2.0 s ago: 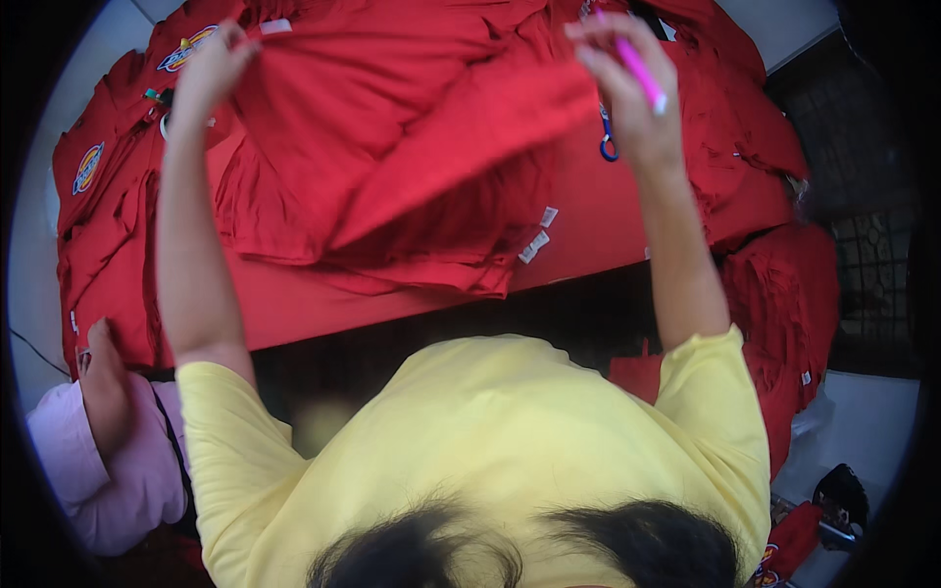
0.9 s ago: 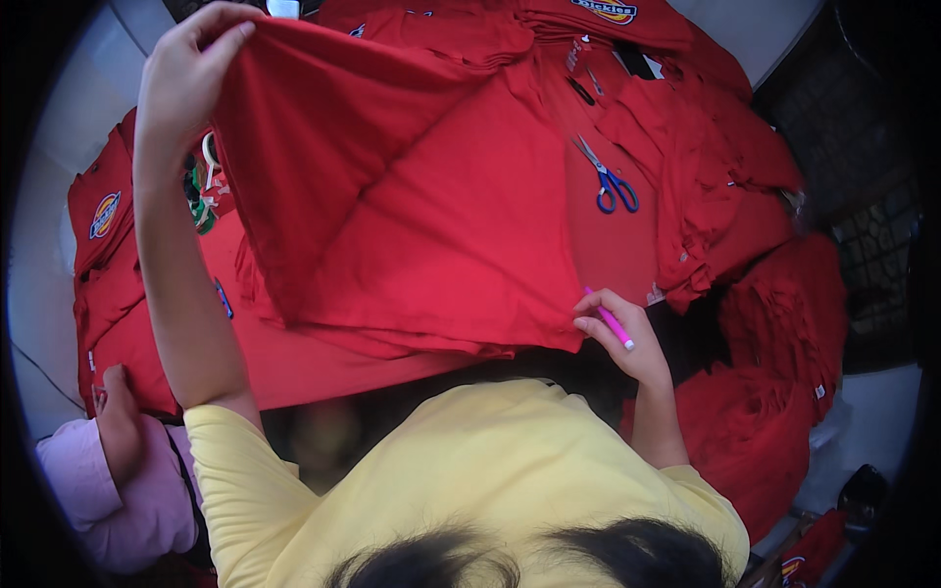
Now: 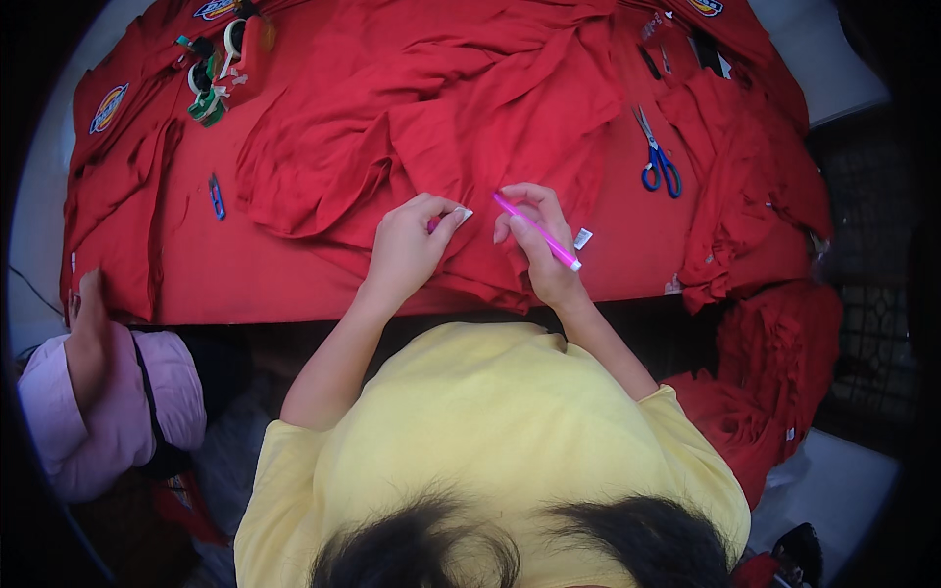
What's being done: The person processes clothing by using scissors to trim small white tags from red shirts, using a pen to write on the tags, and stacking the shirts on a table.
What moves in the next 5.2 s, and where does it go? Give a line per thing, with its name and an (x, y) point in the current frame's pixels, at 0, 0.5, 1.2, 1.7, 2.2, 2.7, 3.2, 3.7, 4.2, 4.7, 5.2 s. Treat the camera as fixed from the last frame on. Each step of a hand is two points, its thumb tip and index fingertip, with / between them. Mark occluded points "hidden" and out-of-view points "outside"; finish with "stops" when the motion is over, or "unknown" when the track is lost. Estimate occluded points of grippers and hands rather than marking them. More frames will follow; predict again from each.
pink marker: (537, 232) (542, 233) (648, 265) (608, 236) (546, 210) (504, 204) (493, 195) (539, 194) (546, 198) (582, 236) (641, 283)
stack of red shirts with white tags: (441, 147) (441, 144) (455, 107) (437, 110) (424, 117) (417, 120) (419, 112) (421, 118) (430, 112) (447, 112) (484, 76)
left hand: (466, 215)/(454, 210) (468, 225)/(474, 226) (469, 163)/(450, 151) (455, 285)/(446, 269) (380, 185)/(367, 183) (432, 190)/(403, 178) (419, 180)/(425, 177) (415, 178)/(409, 179) (489, 256)/(477, 209) (401, 172)/(387, 155) (493, 222)/(523, 191)
right hand: (517, 216)/(500, 214) (530, 219)/(518, 193) (674, 254)/(633, 234) (628, 217)/(582, 199) (514, 193)/(500, 176) (477, 184)/(449, 183) (461, 177)/(451, 177) (541, 169)/(508, 165) (548, 176)/(521, 163) (540, 225)/(568, 201) (596, 253)/(642, 235)

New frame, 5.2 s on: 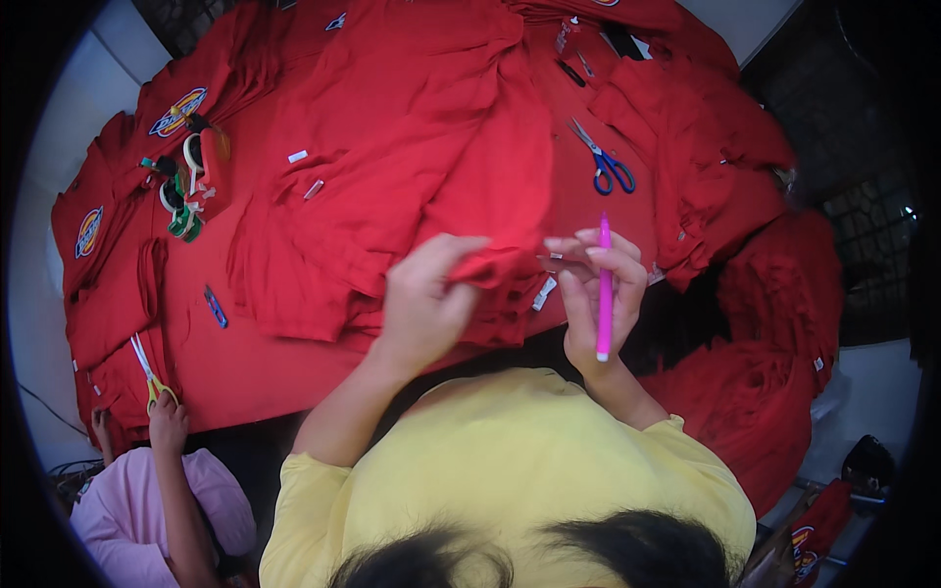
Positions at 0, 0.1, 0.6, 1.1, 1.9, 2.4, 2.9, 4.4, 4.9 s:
pink marker: (604, 288) (582, 252) (493, 143) (559, 131) (575, 175) (531, 203) (514, 187) (554, 72) (554, 72)
left hand: (462, 276)/(479, 242) (388, 211)/(403, 199) (320, 181)/(325, 176) (414, 262)/(421, 241) (439, 269)/(445, 214) (484, 252)/(476, 191) (496, 241)/(476, 192) (485, 294)/(495, 276) (493, 301)/(503, 281)
right hand: (558, 275)/(591, 247) (549, 239)/(567, 207) (488, 142)/(483, 122) (551, 126)/(549, 109) (553, 173)/(539, 166) (507, 205)/(516, 211) (501, 183)/(493, 188) (196, 194)/(196, 190) (220, 191)/(231, 192)

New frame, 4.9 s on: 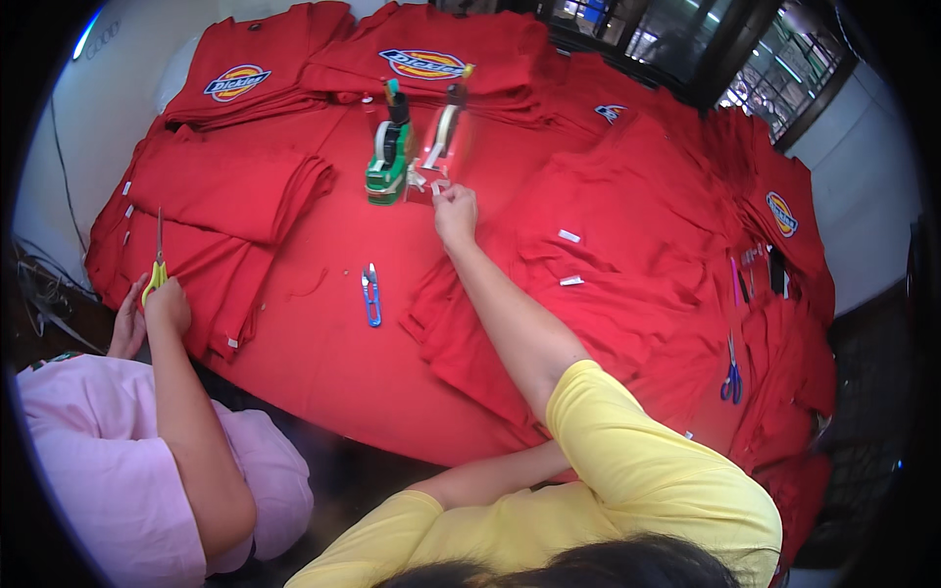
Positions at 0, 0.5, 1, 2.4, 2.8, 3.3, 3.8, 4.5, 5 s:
gray ballpoint pen: (751, 281) (751, 281) (751, 281) (744, 274) (761, 289) (740, 399) (730, 381) stops
blue-handled scissors: (732, 372) (732, 372) (733, 350) (740, 355) stops
strip of white tape: (437, 188) (732, 334) (710, 370) stops
left hand: (628, 440)/(635, 426) (613, 432)/(632, 418) (600, 429)/(620, 413) (589, 438)/(610, 421) (593, 432)/(609, 419) (620, 434)/(617, 423) (608, 441)/(611, 426) stops
right hand: (429, 184)/(437, 193) (724, 329)/(722, 339) (700, 368)/(703, 367) (735, 283)/(733, 283) (749, 299)/(753, 294) (728, 375)/(720, 371) (717, 364)/(709, 369) stops

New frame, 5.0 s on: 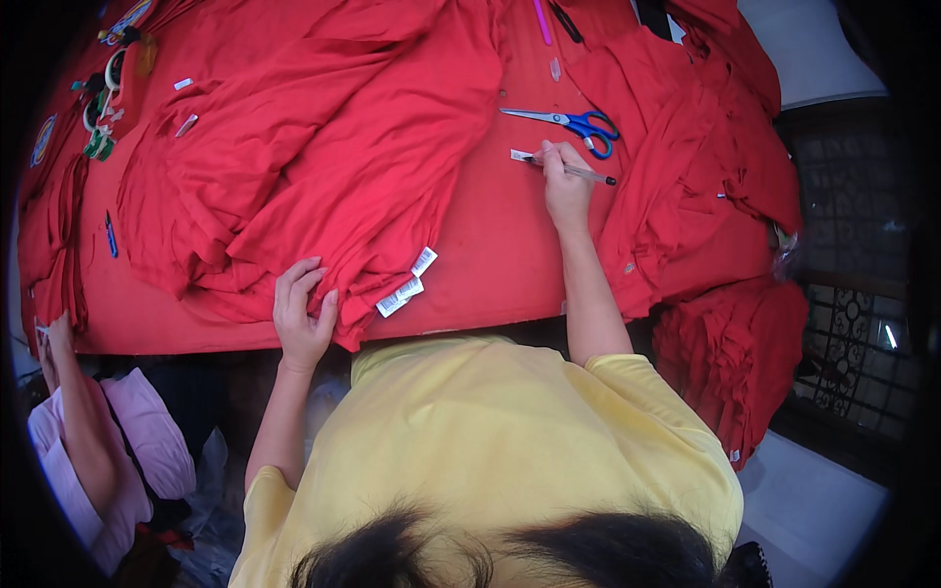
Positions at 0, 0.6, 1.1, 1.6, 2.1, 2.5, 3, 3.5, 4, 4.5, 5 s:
gray ballpoint pen: (570, 169) (570, 170) (583, 172) (581, 173) (585, 173) (556, 143) (596, 158) (390, 362) (397, 350) (453, 401) (453, 374)
strip of white tape: (525, 156) (525, 156) (525, 156) (525, 156) (525, 156) (528, 156) (540, 163) (377, 273) (382, 269) stops
right hand: (546, 144)/(539, 156) (547, 144)/(543, 157) (561, 146)/(550, 158) (560, 147)/(551, 160) (566, 148)/(555, 161) (546, 157)/(554, 153) (563, 171)/(567, 174) (384, 335)/(382, 293) (399, 319)/(379, 289) (447, 375)/(445, 351) (427, 351)/(430, 332)

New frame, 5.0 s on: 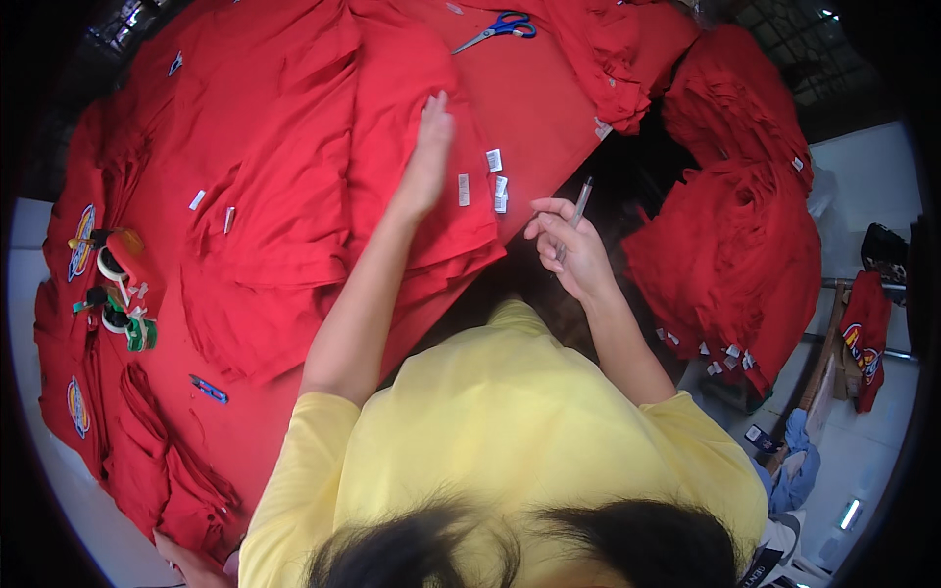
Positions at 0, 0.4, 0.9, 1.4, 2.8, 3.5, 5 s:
gray ballpoint pen: (575, 218) (584, 213) (605, 178) (518, 37) (476, 22) (535, 106) (502, 126)
stack of red shirts with white tags: (324, 173) (322, 178) (276, 151) (277, 137) (304, 160) stops
left hand: (465, 135)/(453, 103) (469, 261)/(458, 207) (202, 190)/(195, 189) (220, 208)/(217, 204) (476, 58)/(458, 49) (458, 79)/(447, 77) (494, 138)/(488, 123)
right hand: (546, 216)/(536, 206) (555, 216)/(548, 206) (581, 184)/(574, 175) (509, 53)/(509, 53) (479, 36)/(474, 39) (533, 110)/(533, 88) (522, 113)/(515, 114)

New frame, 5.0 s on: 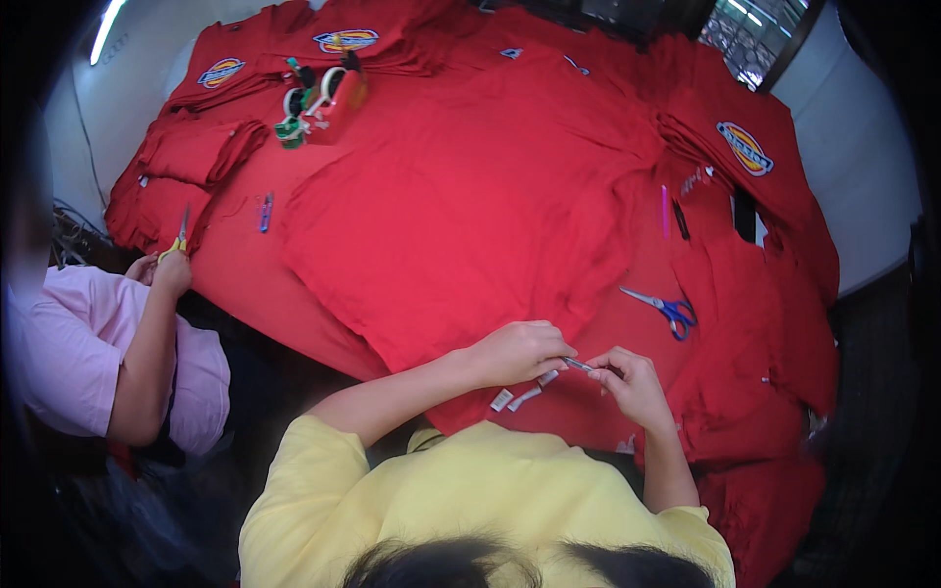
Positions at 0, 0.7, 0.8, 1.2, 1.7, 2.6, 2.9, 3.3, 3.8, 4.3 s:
gray ballpoint pen: (578, 365) (293, 45) (314, 47) hidden hidden hidden hidden hidden hidden hidden
left hand: (559, 365)/(569, 353) (284, 40)/(278, 43) (302, 36)/(295, 39) (310, 46)/(311, 40) (339, 37)/(345, 45) (457, 234)/(472, 212) (447, 230)/(460, 209) (445, 224)/(458, 204) (494, 349)/(486, 294) (428, 385)/(412, 366)
right hand: (595, 374)/(592, 369) (586, 390)/(610, 375) (584, 396)/(609, 383) (573, 384)/(600, 373) (573, 391)/(600, 382) (569, 383)/(596, 372) (715, 450)/(721, 446) (749, 507)/(763, 520) (746, 419)/(748, 417) (584, 206)/(594, 184)

